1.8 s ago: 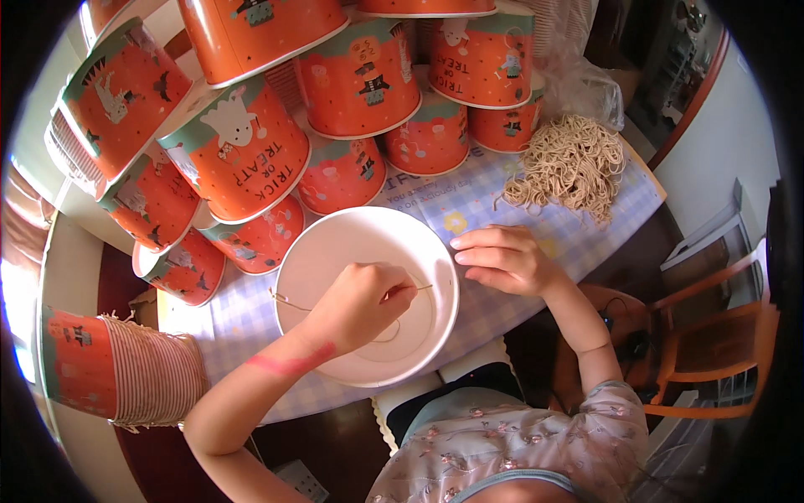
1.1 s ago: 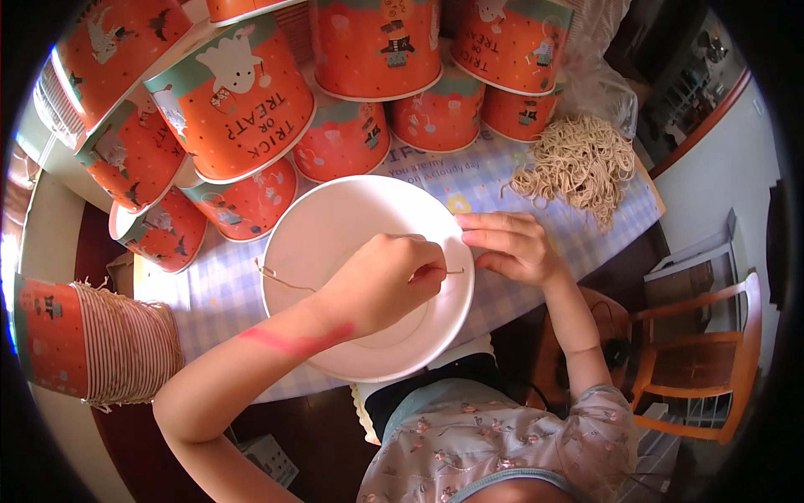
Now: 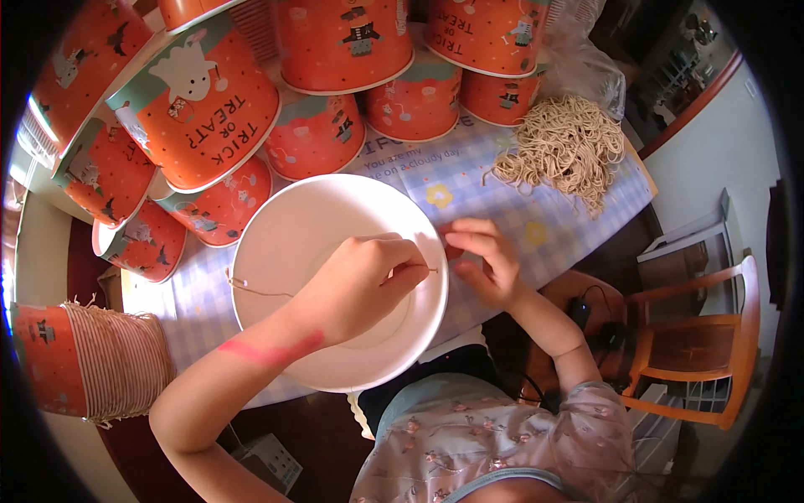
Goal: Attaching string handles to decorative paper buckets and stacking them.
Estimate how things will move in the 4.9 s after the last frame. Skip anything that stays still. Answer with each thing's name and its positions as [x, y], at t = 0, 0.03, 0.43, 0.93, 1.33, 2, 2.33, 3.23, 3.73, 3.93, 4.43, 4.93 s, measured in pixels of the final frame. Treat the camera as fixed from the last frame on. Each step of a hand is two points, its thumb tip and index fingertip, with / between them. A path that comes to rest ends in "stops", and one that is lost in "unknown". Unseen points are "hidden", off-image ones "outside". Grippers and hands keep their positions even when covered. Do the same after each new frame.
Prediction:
orange paper bucket with white interior: [340, 283] [341, 283] [339, 282] [337, 281] [335, 285] [343, 278] [344, 275] [349, 272] [348, 274] [345, 274] [334, 281] [378, 318]
tan twine handle string: [286, 296] [287, 295] [287, 296] [409, 269] [418, 270] [425, 253] [419, 249] [426, 250] [418, 248] [407, 243] [403, 243] [396, 309]
left hand: [415, 275]/[415, 273] [416, 274]/[415, 273] [418, 276]/[421, 273] [396, 277]/[398, 271] [410, 279]/[408, 286] [413, 260]/[423, 240] [407, 253]/[418, 236] [407, 257]/[427, 241] [425, 253]/[446, 236] [424, 243]/[437, 225] [385, 235]/[385, 222] [393, 366]/[399, 353]
right hand: [450, 265]/[445, 239] [449, 269]/[448, 241] [439, 279]/[441, 260] [447, 265]/[451, 256] [461, 266]/[464, 257] [448, 254]/[462, 221] [447, 257]/[456, 218] [436, 254]/[444, 211] [434, 255]/[433, 194] [434, 255]/[431, 188] [435, 257]/[449, 188] [526, 445]/[503, 447]

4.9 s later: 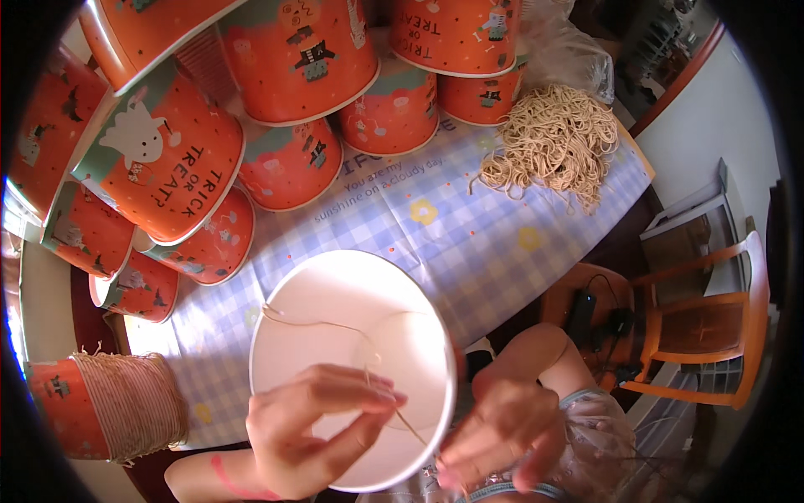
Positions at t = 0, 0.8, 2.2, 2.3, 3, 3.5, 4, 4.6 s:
orange paper bucket with white interior: [354, 368] [370, 379] [343, 381] [341, 380] [285, 342] [289, 343] [288, 337] [286, 337]
tan twine handle string: [371, 358] [380, 396] [370, 394] [368, 393] [327, 285] [325, 283] [325, 280] [322, 265]
left hand: [375, 410]/[375, 404] [387, 477]/[399, 472] [384, 476]/[400, 475] [383, 474]/[399, 469] [308, 293]/[308, 279] [308, 293]/[304, 280] [303, 294]/[305, 279] [306, 284]/[303, 266]
right hand: [510, 477]/[486, 483] outside [458, 501]/[442, 502] [456, 498]/[437, 494] [369, 306]/[372, 292] [356, 271]/[352, 258] [353, 254]/[350, 245] [347, 243]/[339, 228]

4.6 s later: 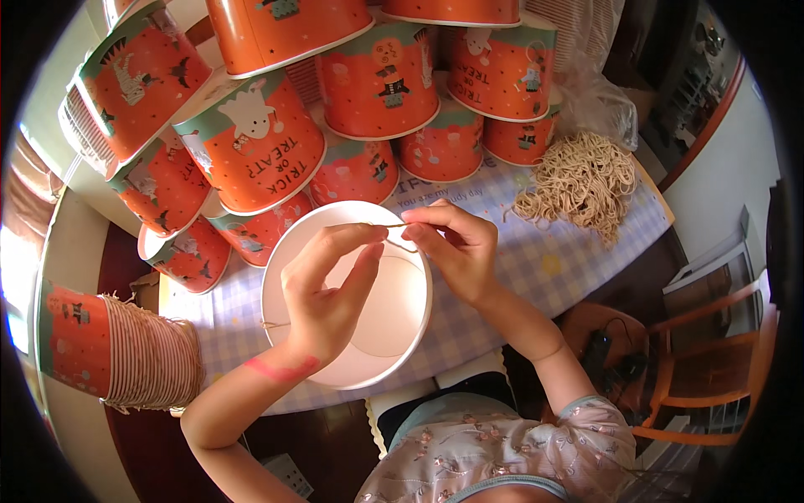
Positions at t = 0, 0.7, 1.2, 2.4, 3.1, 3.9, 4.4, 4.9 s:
tan twine handle string: [389, 241] [394, 242] [380, 224] [392, 268] [383, 262] [385, 276] [389, 269] [402, 276]
left hand: [375, 253]/[379, 235] [380, 241]/[366, 227] [391, 241]/[382, 224] [395, 246]/[383, 229] [381, 245]/[367, 231] [386, 249]/[372, 235] [384, 251]/[367, 235] [403, 260]/[387, 239]
right hand: [411, 230]/[406, 218] [417, 225]/[415, 217] [412, 238]/[415, 227] [409, 276]/[406, 265] [409, 275]/[414, 265] [410, 275]/[411, 261] [418, 277]/[416, 255] [421, 264]/[418, 255]

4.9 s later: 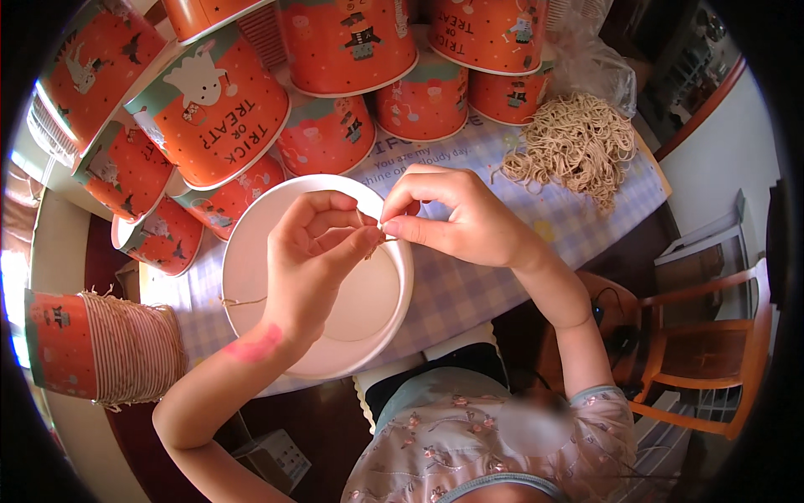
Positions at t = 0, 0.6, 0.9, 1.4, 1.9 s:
tan twine handle string: [372, 249] [367, 226] [367, 235] [378, 235] [390, 240]
right hand: [394, 234]/[390, 224] [396, 238]/[393, 229] [389, 244]/[392, 231] [404, 241]/[404, 234] [403, 262]/[413, 246]

